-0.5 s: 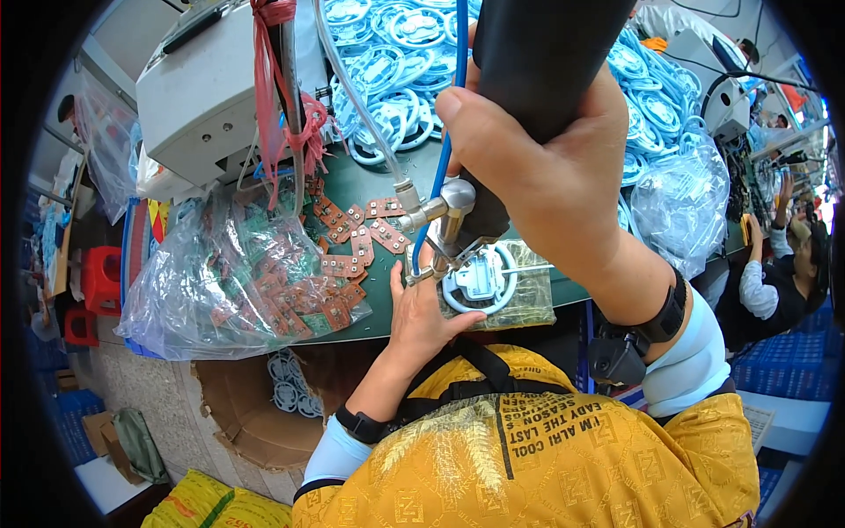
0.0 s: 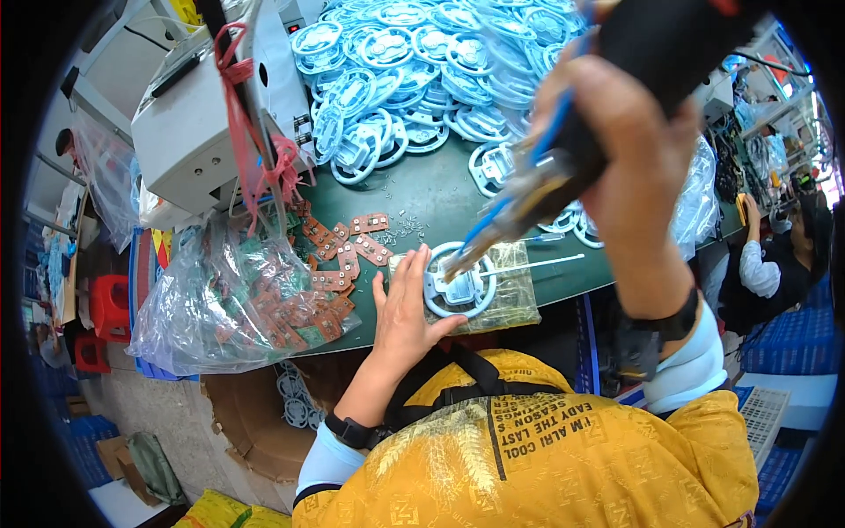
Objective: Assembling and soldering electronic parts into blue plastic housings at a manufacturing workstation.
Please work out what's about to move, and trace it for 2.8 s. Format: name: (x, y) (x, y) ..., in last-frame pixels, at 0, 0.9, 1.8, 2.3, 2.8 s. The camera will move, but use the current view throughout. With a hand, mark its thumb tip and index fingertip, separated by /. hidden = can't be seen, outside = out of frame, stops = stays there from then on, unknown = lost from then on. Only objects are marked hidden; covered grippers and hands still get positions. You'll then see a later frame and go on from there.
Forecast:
black electric screwdriver: (627, 86) (654, 134) (654, 64) stops
round blue plastic housing with stem: (459, 280) (451, 271) (446, 271) (433, 251) (436, 266)
left hand: (460, 320)/(427, 255) (484, 306)/(497, 283) (438, 303)/(430, 248) (435, 270)/(420, 254) (426, 271)/(425, 275)
right hand: (551, 77)/(552, 31) (584, 137)/(599, 104) (646, 154)/(670, 125) (500, 281)/(504, 261) (457, 315)/(473, 281)

